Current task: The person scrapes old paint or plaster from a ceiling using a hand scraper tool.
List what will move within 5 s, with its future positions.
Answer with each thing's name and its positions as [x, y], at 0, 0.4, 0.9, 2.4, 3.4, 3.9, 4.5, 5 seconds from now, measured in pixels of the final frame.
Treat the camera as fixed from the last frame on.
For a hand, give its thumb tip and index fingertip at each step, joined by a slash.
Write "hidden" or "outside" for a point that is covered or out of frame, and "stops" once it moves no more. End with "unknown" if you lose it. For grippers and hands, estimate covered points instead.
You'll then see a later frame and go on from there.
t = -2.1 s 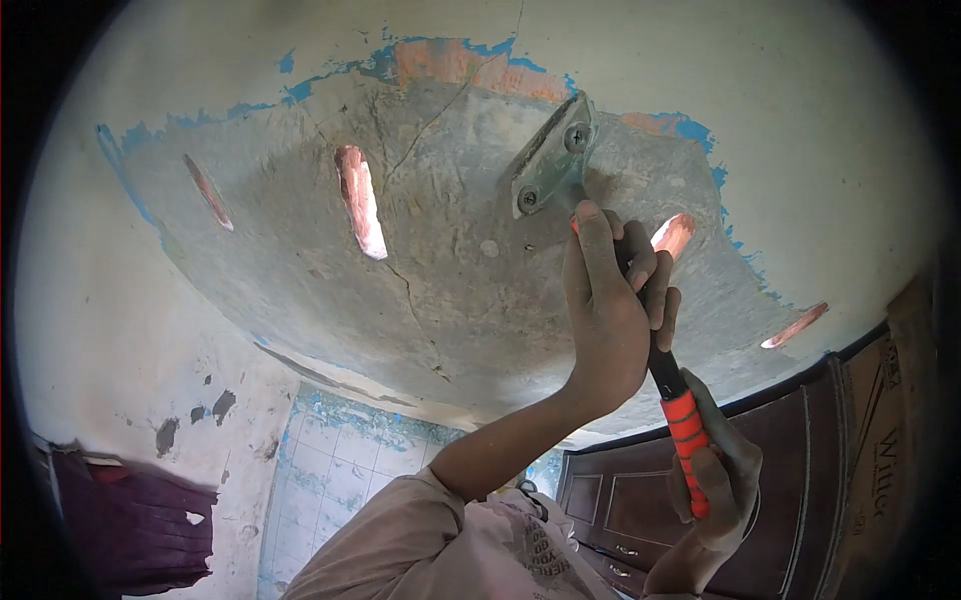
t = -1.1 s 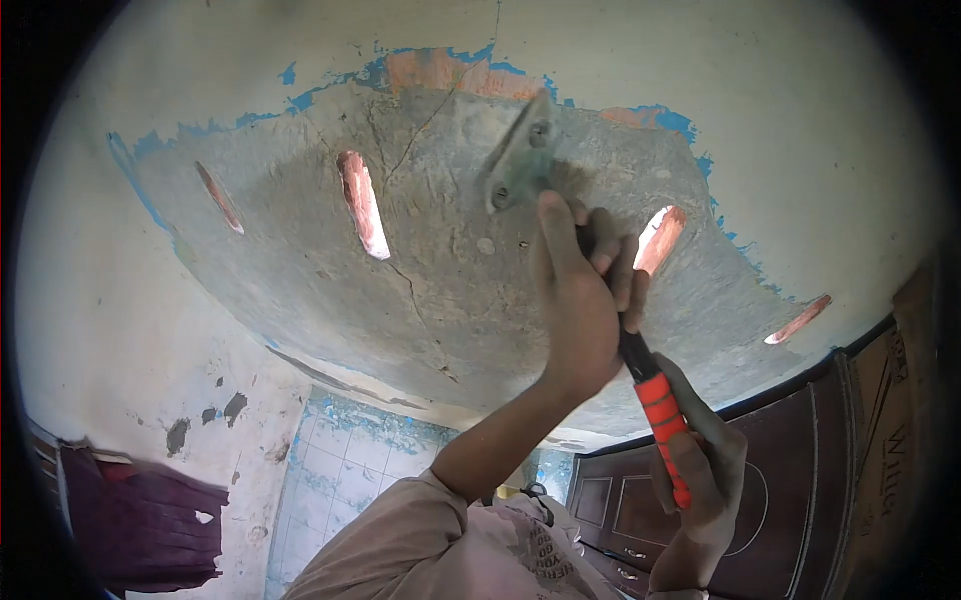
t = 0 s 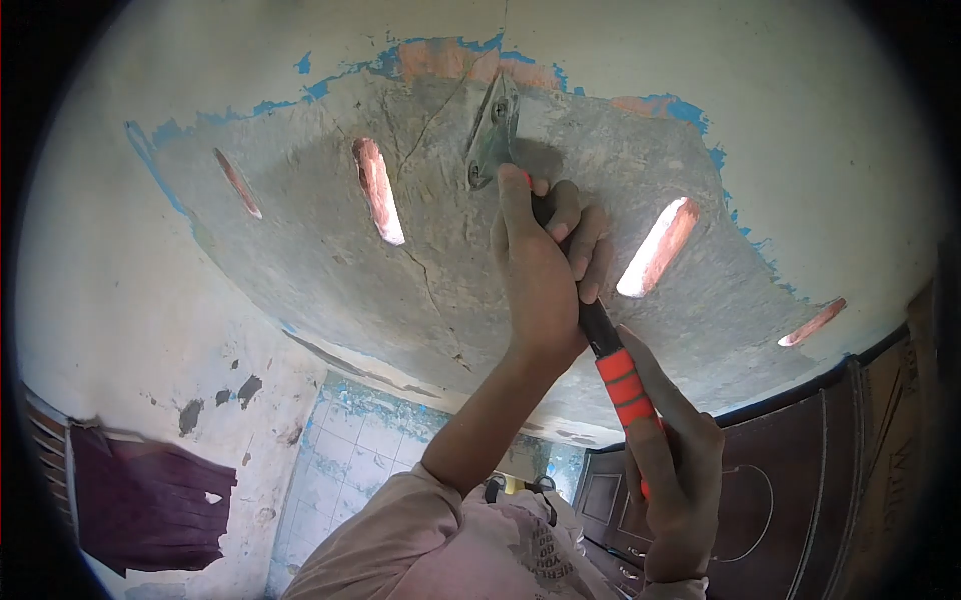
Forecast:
metal scraper with black and orange handle: [580, 279] [573, 276] [598, 288] [559, 288] [548, 277] [541, 277] [549, 289] [543, 280]
left hand: [510, 166]/[552, 190] [499, 161]/[540, 185] [535, 174]/[572, 198] [495, 163]/[537, 192] [490, 159]/[525, 186] [480, 161]/[516, 187] [491, 163]/[526, 190] [480, 153]/[516, 181]
right hand: [643, 420]/[638, 343] [636, 417]/[626, 340] [647, 427]/[644, 350] [600, 441]/[607, 353] [602, 436]/[601, 355] [589, 438]/[593, 354] [596, 431]/[597, 349] [593, 429]/[590, 346]

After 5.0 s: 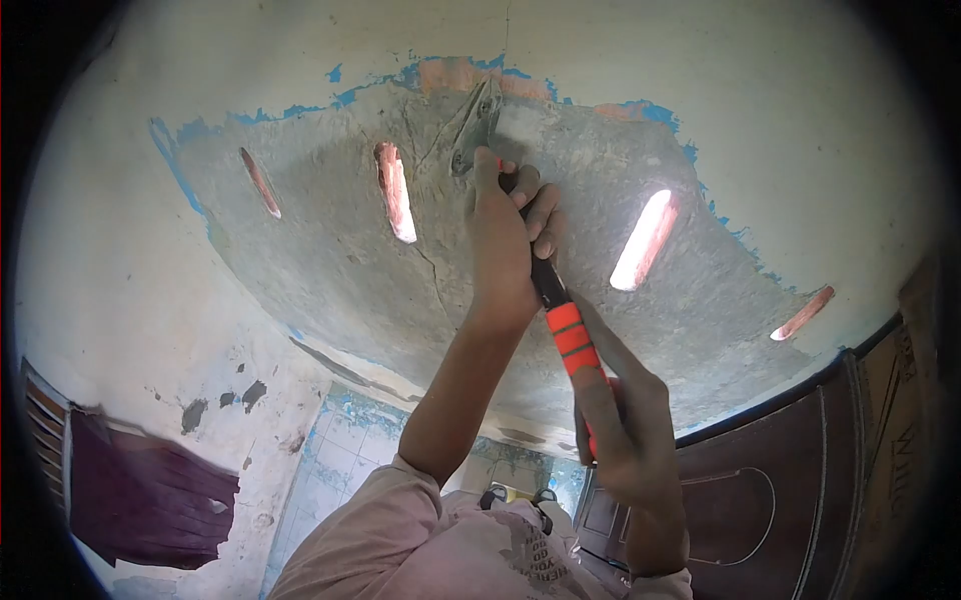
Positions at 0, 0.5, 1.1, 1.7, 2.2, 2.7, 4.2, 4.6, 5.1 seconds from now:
metal scraper with black and orange handle: [536, 249] [544, 257] [523, 252] [516, 253] [504, 249] [503, 250] [518, 256] [549, 261] [595, 231]
left hand: [485, 149]/[514, 173] [495, 156]/[524, 180] [473, 152]/[504, 177] [469, 154]/[503, 165] [463, 148]/[491, 161] [463, 148]/[489, 163] [477, 152]/[508, 168] [503, 238]/[521, 201] [563, 182]/[566, 157]
right hand: [582, 377]/[578, 308] [590, 377]/[586, 312] [568, 374]/[568, 307] [560, 370]/[563, 306] [541, 377]/[549, 305] [543, 375]/[547, 305] [558, 381]/[562, 308] [631, 383]/[617, 314] [719, 391]/[691, 329]

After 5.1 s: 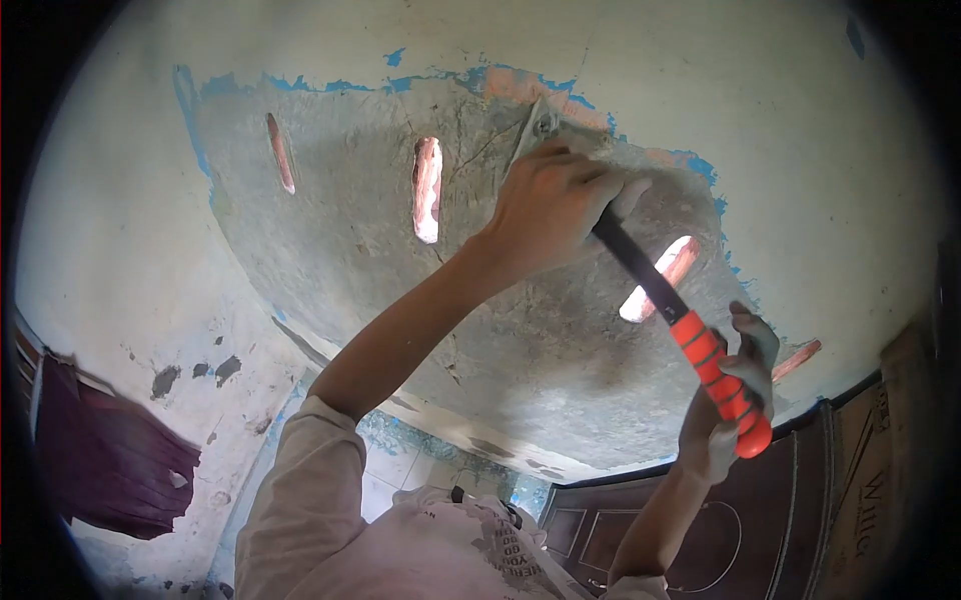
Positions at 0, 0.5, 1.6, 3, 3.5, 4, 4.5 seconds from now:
metal scraper with black and orange handle: [640, 267] [615, 252] [600, 268] [573, 252] [529, 241] [531, 248] [552, 253]
left hand: [609, 213]/[618, 192] [602, 208]/[583, 195] [590, 198]/[569, 197] [578, 187]/[573, 183] [541, 159]/[519, 178] [531, 182]/[528, 169] [556, 180]/[535, 188]
right hand: [735, 419]/[712, 366] [713, 375]/[679, 380] [671, 389]/[639, 394] [605, 401]/[606, 382] [549, 338]/[563, 355] [575, 345]/[562, 359] [591, 367]/[571, 371]

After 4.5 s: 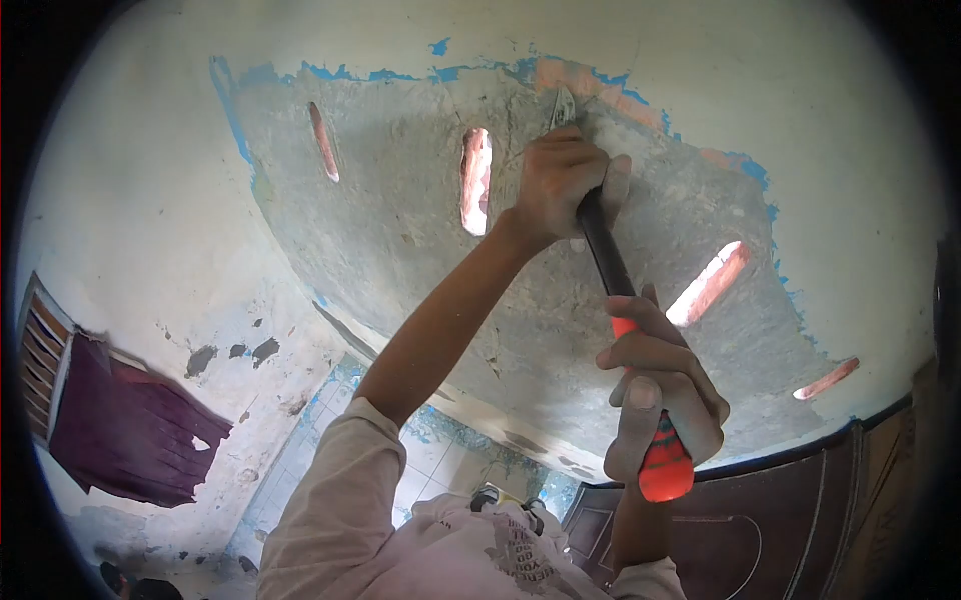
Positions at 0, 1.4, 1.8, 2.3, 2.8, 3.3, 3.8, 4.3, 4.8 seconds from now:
metal scraper with black and orange handle: [607, 255] [631, 276] [617, 246] [561, 221] [603, 249] [569, 235] [593, 240] [559, 214] [585, 260]
left hand: [610, 178]/[589, 185] [631, 198]/[615, 192] [619, 178]/[600, 179] [571, 143]/[548, 160] [611, 156]/[583, 179] [595, 151]/[568, 171] [598, 147]/[573, 170] [568, 134]/[550, 153] [542, 243]/[512, 216]
right hand: [643, 380]/[621, 381] [678, 392]/[690, 337] [663, 370]/[668, 294] [610, 341]/[604, 259] [636, 375]/[639, 288] [610, 370]/[608, 284] [630, 373]/[632, 285] [599, 343]/[600, 264] [617, 390]/[639, 340]

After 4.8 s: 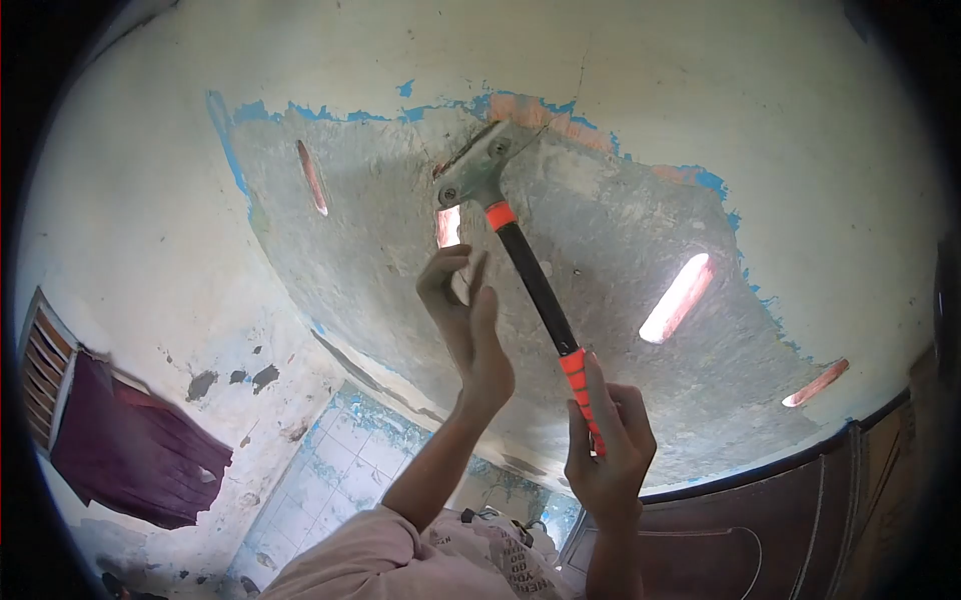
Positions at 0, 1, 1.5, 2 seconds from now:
metal scraper with black and orange handle: [538, 285] [483, 275] [477, 283] [483, 287]
left hand: [491, 272]/[465, 248] [465, 177]/[490, 200] [464, 185]/[487, 207] [468, 188]/[494, 214]
right hand: [576, 407]/[590, 358] [495, 400]/[514, 325] [480, 403]/[504, 331] [481, 410]/[510, 338]

